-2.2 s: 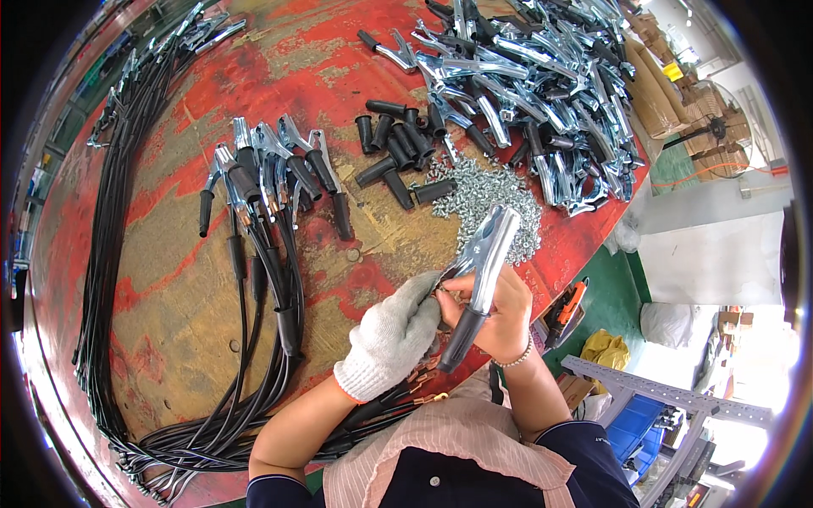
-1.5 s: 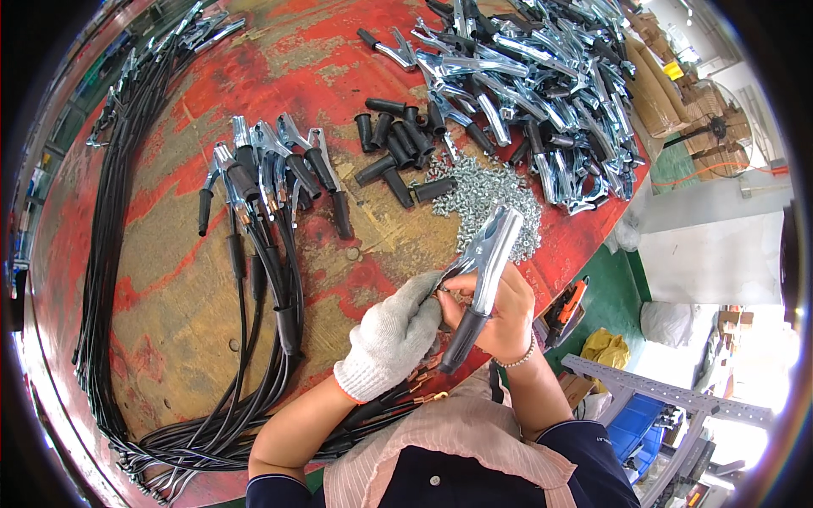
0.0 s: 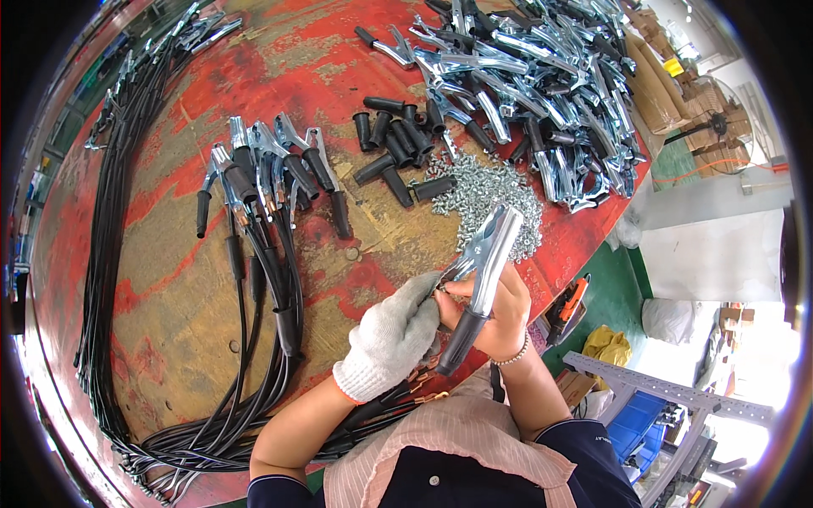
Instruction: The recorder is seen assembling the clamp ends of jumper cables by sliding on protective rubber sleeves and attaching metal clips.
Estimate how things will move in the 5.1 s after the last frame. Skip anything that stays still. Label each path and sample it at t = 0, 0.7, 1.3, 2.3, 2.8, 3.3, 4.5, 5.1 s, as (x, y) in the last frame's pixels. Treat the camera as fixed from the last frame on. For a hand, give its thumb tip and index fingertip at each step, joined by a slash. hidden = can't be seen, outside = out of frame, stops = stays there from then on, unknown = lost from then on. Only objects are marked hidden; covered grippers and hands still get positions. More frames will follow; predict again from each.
metal clamp with black grip: (489, 271) (490, 275) (414, 243) (414, 232) (442, 254) (506, 304) (438, 260) (479, 267)
black cable with copper lug: (426, 301) (428, 302) hidden hidden hidden (435, 316) hidden (425, 293)
left hand: (429, 305)/(433, 278) (428, 307)/(433, 280) (394, 281)/(395, 257) (400, 278)/(393, 263) (416, 286)/(414, 279) (439, 322)/(442, 301) (411, 298)/(422, 274) (425, 303)/(435, 275)
right hand: (442, 294)/(450, 281) (443, 298)/(452, 287) (463, 253)/(431, 243) (559, 312)/(565, 311) (486, 285)/(478, 280) (463, 287)/(456, 274) (496, 286)/(506, 281) (479, 298)/(489, 288)

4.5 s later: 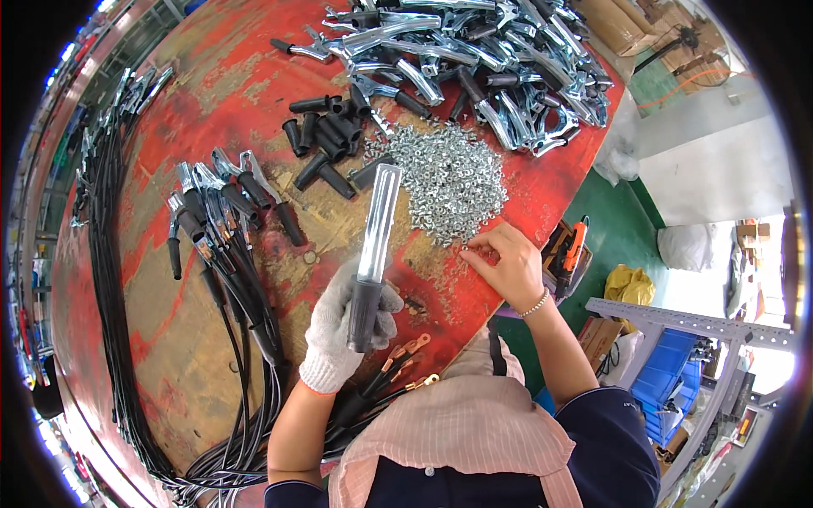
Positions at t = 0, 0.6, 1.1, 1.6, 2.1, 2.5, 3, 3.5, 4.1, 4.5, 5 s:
metal clamp with black grip: (373, 248) (420, 243) (422, 240) (424, 241) (428, 243) (425, 243) (426, 242) (423, 249) (172, 242) (179, 239) (179, 239)
black cable with copper lug: hidden (380, 281) (381, 280) (382, 281) (382, 284) (379, 284) (380, 283) (376, 287) (219, 286) (254, 298) (254, 298)
left hand: (368, 289)/(376, 261) (380, 291)/(388, 260) (384, 291)/(385, 261) (383, 293)/(385, 261) (382, 293)/(384, 263) (381, 293)/(383, 264) (381, 293)/(382, 263) (374, 297)/(379, 266) (213, 275)/(189, 266) (309, 380)/(303, 372) (348, 357)/(347, 349)
right hand: (468, 254)/(478, 246) (442, 272)/(448, 261) (397, 274)/(397, 264) (394, 278)/(395, 266) (396, 277)/(393, 263) (395, 274)/(393, 265) (396, 281)/(389, 268) (407, 302)/(403, 283) (564, 136)/(568, 113) (563, 107)/(566, 99) (556, 165)/(526, 170)

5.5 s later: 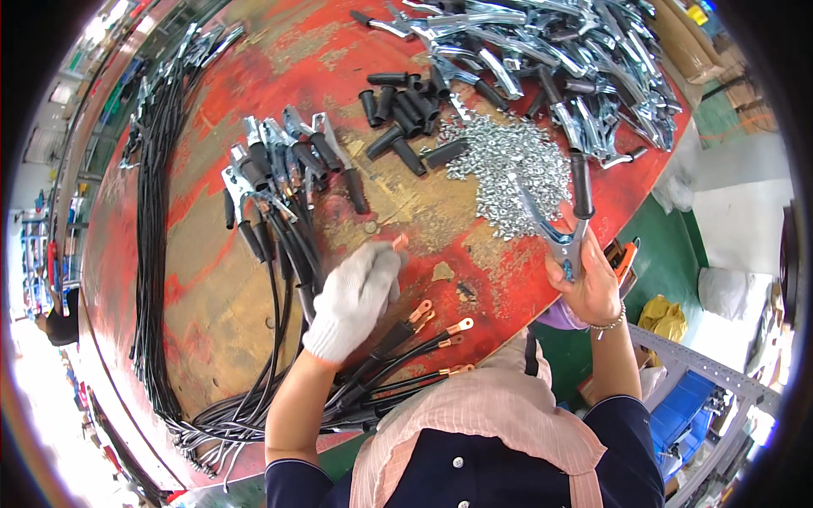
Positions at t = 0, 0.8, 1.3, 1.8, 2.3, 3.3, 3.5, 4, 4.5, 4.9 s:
metal clamp with black grip: (572, 235) (524, 269) (523, 280) (482, 235) (511, 251) (399, 193) (417, 201) (481, 221) stops
black cable with copper lug: (391, 251) (445, 279) (451, 279) (447, 253) (456, 263) hidden hidden (444, 256) stops
left hand: (391, 257)/(399, 263) (453, 289)/(451, 293) (451, 284)/(452, 291) (437, 263)/(449, 259) (453, 272)/(460, 264) (406, 239)/(415, 235) (410, 247)/(420, 236) (438, 268)/(443, 245) stops
right hand: (587, 247)/(559, 209) (552, 268)/(544, 227) (537, 300)/(543, 251) (497, 221)/(494, 203) (481, 235)/(479, 222) (551, 234)/(557, 229) (546, 231)/(554, 228) (480, 258)/(483, 247) (454, 257)/(453, 243) (457, 265)/(453, 246)

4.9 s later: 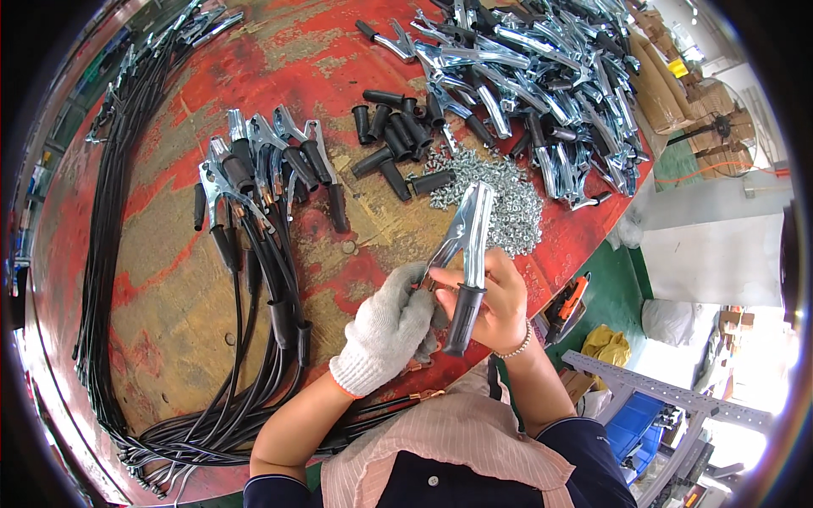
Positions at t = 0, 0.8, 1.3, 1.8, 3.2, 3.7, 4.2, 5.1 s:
metal clamp with black grip: (471, 251) (463, 256) (272, 174) (301, 188) stops
metal clamp with black grip: hidden hidden hidden (607, 187) (631, 178) (647, 228) (581, 277) (547, 293)
black cable with copper lug: (422, 284) (415, 285) (264, 253) (326, 288) stops
black cable with copper lug: hidden hidden hidden (369, 361) (396, 366) (398, 368) (403, 374) (387, 329)
left hand: (424, 296)/(428, 274) (412, 293)/(415, 269) (247, 244)/(223, 233) (356, 365)/(357, 352) (383, 389)/(372, 372) (373, 387)/(364, 375) (376, 382)/(384, 374) (390, 342)/(391, 343)
right hand: (440, 293)/(441, 274) (448, 301)/(464, 295) (583, 209)/(577, 190) (613, 212)/(604, 189) (644, 193)/(643, 171) (665, 248)/(659, 225) (606, 287)/(587, 247) (574, 289)/(543, 267)

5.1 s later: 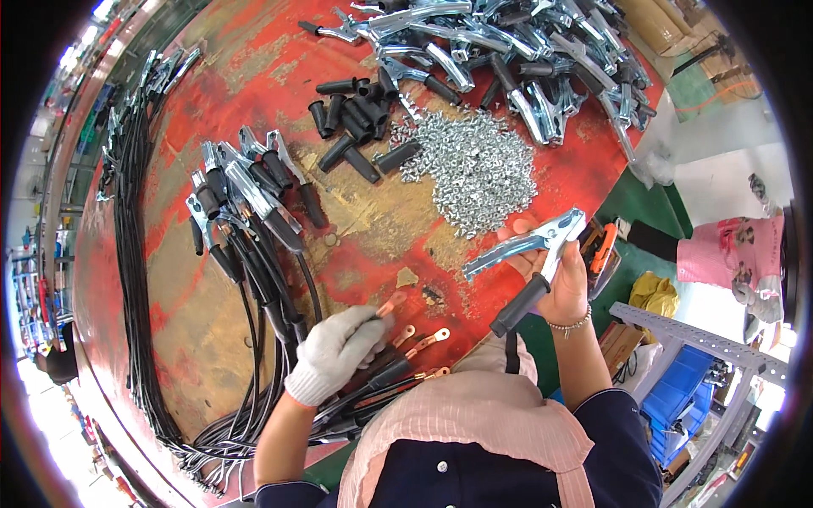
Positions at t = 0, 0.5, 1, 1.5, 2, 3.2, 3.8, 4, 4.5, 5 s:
metal clamp with black grip: (544, 254) (507, 278) (506, 287) (486, 265) (462, 241) (526, 304) (408, 238) (418, 238) (480, 243) (480, 238)
black cable with copper lug: (379, 314) (428, 292) (431, 292) (432, 272) (412, 260) hidden hidden hidden (418, 274) (408, 273)
left hand: (380, 327)/(387, 326) (430, 303)/(426, 307) (435, 306)/(430, 304) (416, 286)/(428, 275) (407, 272)/(419, 266) (437, 311)/(448, 267) (389, 272)/(403, 251) (394, 273)/(407, 248) (417, 289)/(431, 263) (415, 288)/(423, 257)
right hand: (574, 246)/(536, 224) (523, 290)/(504, 246) (519, 302)/(508, 258) (522, 252)/(506, 207) (470, 240)/(460, 228) (495, 299)/(470, 287) (506, 234)/(514, 227) (508, 239)/(516, 235) (458, 273)/(460, 261) (432, 270)/(430, 262)

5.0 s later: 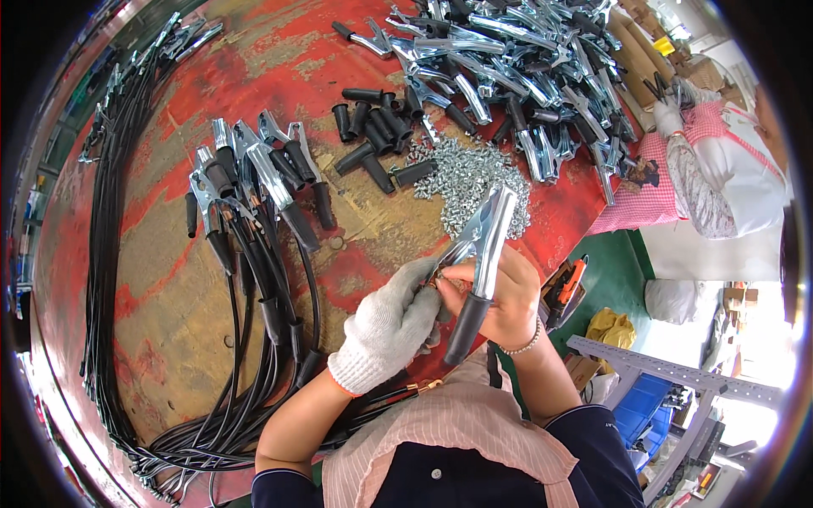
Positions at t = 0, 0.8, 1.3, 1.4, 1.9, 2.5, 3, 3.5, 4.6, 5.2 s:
metal clamp with black grip: (484, 257) (477, 261) (480, 258) (480, 258) (224, 176) (260, 214) stops
metal clamp with black grip: hidden hidden hidden hidden (538, 152) (566, 183) (518, 288) (516, 290) (494, 300) (468, 271)
black cable with copper lug: (428, 279) (434, 278) (425, 281) (428, 280) (239, 243) (318, 282) stops
black cable with copper lug: hidden hidden hidden hidden (385, 361) (386, 355) (349, 357) (427, 314) (439, 304) (423, 283)
left hand: (428, 295)/(433, 268) (427, 297)/(432, 268) (426, 294)/(431, 265) (425, 294)/(430, 263) (246, 239)/(225, 216) (374, 367)/(367, 355) (343, 359)/(339, 346) (427, 324)/(421, 309) (432, 310)/(435, 297) (418, 294)/(425, 286)
right hand: (446, 280)/(452, 271) (435, 285)/(448, 271) (450, 302)/(449, 278) (453, 301)/(451, 279) (541, 169)/(554, 150) (584, 208)/(572, 194) (547, 293)/(521, 262) (551, 287)/(521, 263) (542, 273)/(506, 250) (468, 254)/(476, 250)

